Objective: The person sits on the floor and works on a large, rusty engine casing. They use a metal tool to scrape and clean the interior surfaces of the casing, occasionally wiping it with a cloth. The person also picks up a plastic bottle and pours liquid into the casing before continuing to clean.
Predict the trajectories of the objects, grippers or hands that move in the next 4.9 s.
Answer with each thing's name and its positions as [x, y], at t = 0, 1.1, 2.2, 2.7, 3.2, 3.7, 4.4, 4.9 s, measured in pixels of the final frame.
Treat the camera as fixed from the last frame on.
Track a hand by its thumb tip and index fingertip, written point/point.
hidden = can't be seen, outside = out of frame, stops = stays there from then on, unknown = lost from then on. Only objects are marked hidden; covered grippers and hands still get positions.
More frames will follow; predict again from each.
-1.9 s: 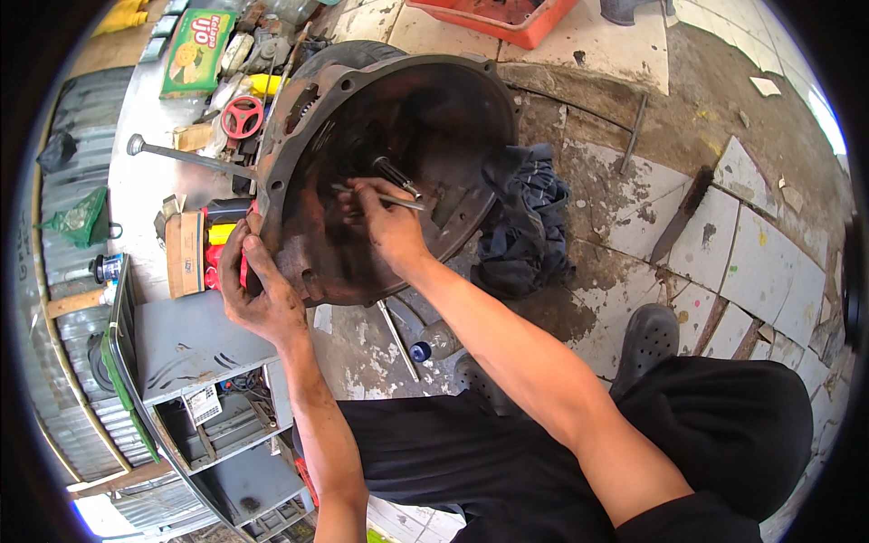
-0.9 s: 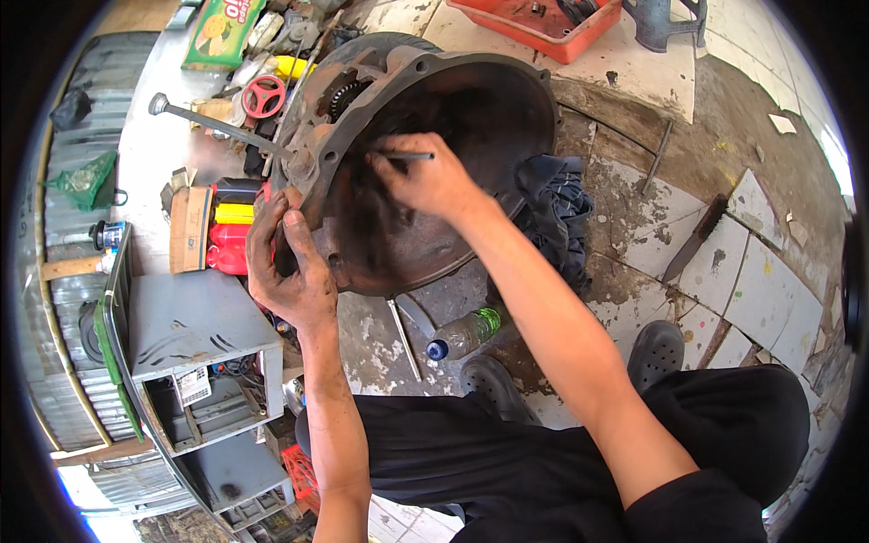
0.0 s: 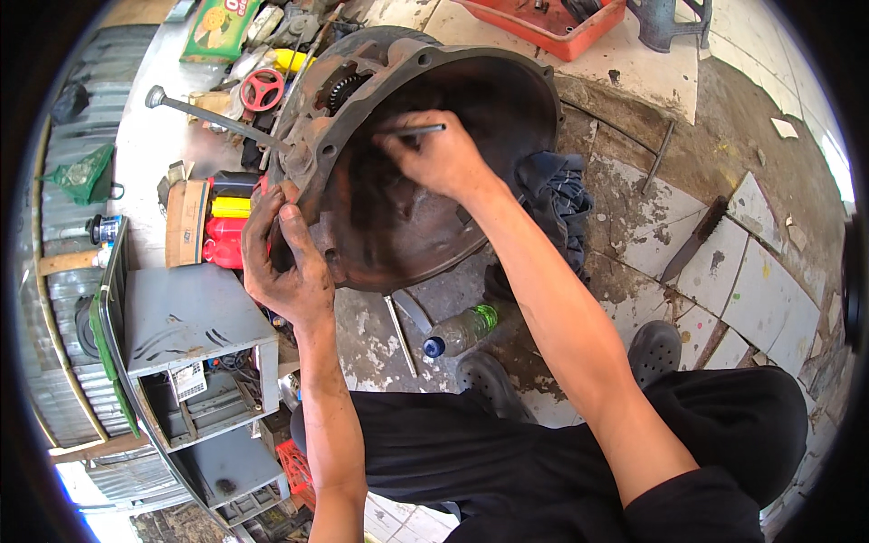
thin metal scraping tool: [413, 130] [415, 161] [435, 164] [403, 181] [402, 165] [416, 146] [409, 168] [383, 187]
right hand: [385, 139]/[378, 130] [394, 158]/[385, 134] [396, 139]/[390, 130] [375, 159]/[366, 164] [366, 154]/[361, 154] [391, 128]/[384, 124] [389, 163]/[384, 151] [363, 174]/[362, 176]

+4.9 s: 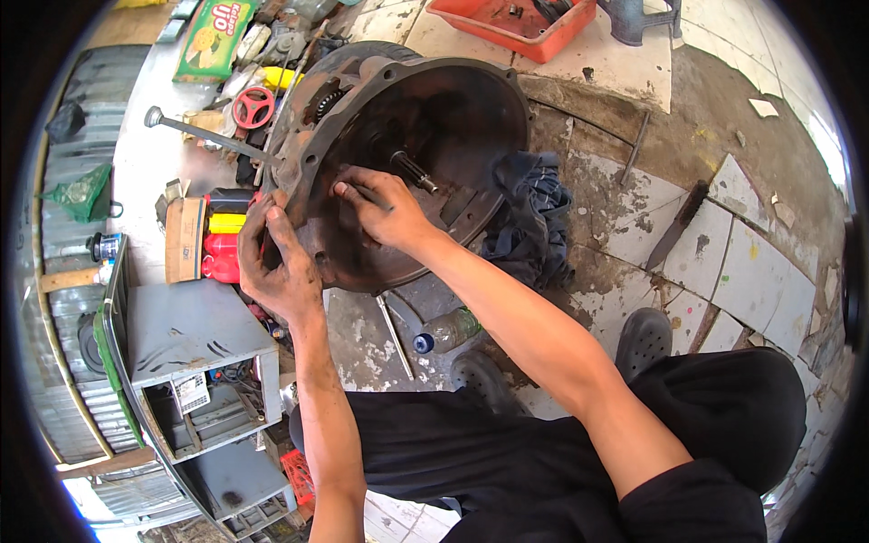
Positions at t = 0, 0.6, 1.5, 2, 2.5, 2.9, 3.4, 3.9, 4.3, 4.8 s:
thin metal scraping tool: [367, 194] [355, 190] [366, 163] [368, 222] [392, 226] [364, 226] [375, 239] [380, 208] [370, 233] [370, 217]
left hand: [273, 211]/[271, 201] [275, 210]/[270, 205] [274, 210]/[268, 202] [263, 215]/[265, 203] [210, 233]/[250, 203] [232, 210]/[278, 191] [233, 210]/[282, 192] [237, 210]/[282, 196] [240, 203]/[284, 193] [238, 214]/[287, 200]
right hand: [347, 182]/[347, 184] [332, 181]/[331, 183] [345, 157]/[347, 155] [347, 225]/[351, 224] [365, 216]/[351, 211] [334, 237]/[324, 227] [346, 233]/[339, 221] [350, 216]/[340, 206] [340, 243]/[330, 235] [340, 238]/[327, 236]

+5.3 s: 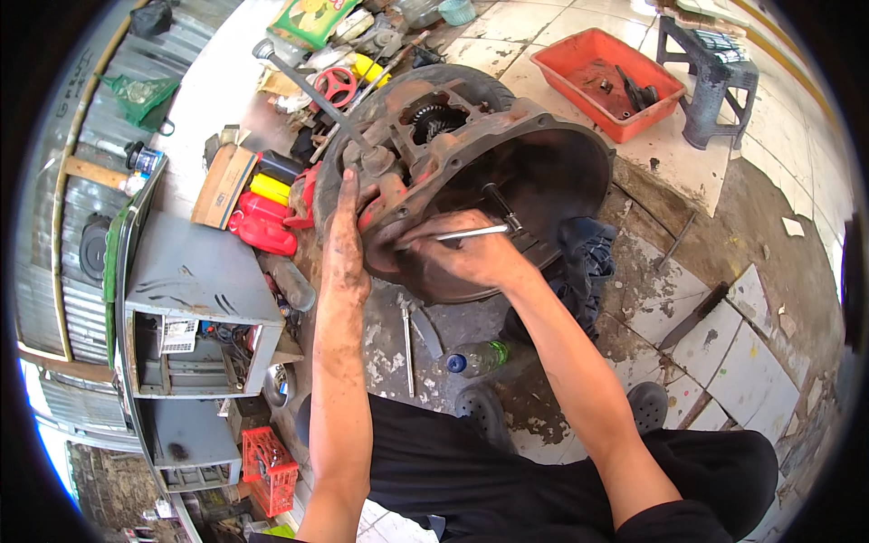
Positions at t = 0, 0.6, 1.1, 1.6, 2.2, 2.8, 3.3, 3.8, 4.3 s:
thin metal scraping tool: [462, 233] [485, 222] [464, 251] [451, 251] [451, 249] [477, 255] [511, 260] [512, 268] [540, 263]
left hand: [341, 176]/[374, 185] [346, 167]/[381, 183] [350, 167]/[370, 175] [350, 164]/[379, 171] [353, 168]/[391, 179] [358, 168]/[361, 170] [467, 216]/[465, 205] [509, 258]/[490, 239] [514, 193]/[491, 202]
right hand: [421, 249]/[409, 241] [440, 229]/[431, 218] [433, 235]/[427, 223] [424, 238]/[419, 225] [424, 239]/[416, 225] [455, 237]/[450, 224] [487, 261]/[494, 257] [493, 261]/[495, 256] [523, 257]/[522, 259]

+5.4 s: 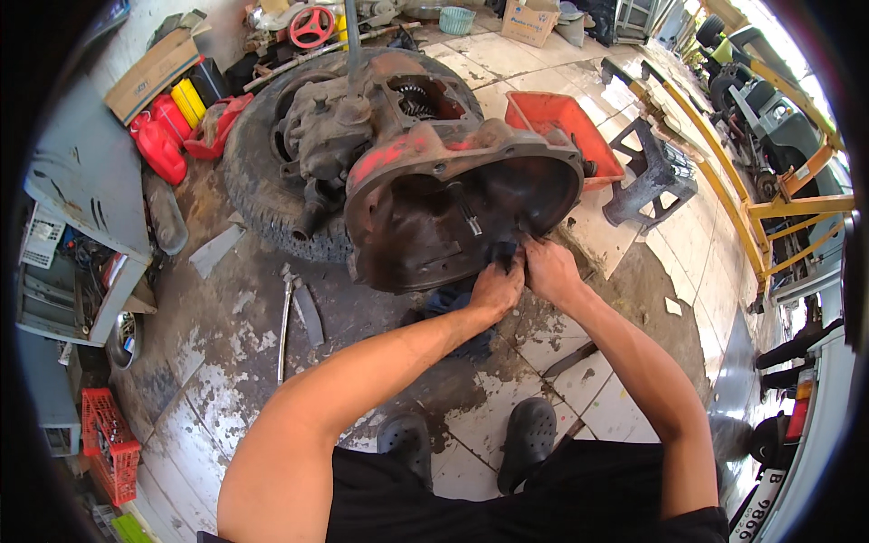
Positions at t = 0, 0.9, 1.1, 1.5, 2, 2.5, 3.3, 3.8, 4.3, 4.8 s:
thin metal scraping tool: hidden [532, 234] [524, 227] [522, 212] [521, 230] [517, 226] [512, 229] [514, 237] [511, 214] [517, 223]
left hand: [518, 248]/[513, 267] [495, 228]/[474, 196] [494, 230]/[472, 195] [493, 235]/[483, 204] [488, 240]/[481, 209] [488, 241]/[484, 210] [480, 257]/[479, 207] stops
right hand: [526, 261]/[520, 235] [519, 222]/[520, 197] [518, 215]/[514, 194] [510, 204]/[516, 197] [515, 223]/[515, 203] [508, 218]/[520, 204] [508, 216]/[510, 192] [510, 218]/[508, 213] [506, 201]/[502, 198] [522, 199]/[513, 201]

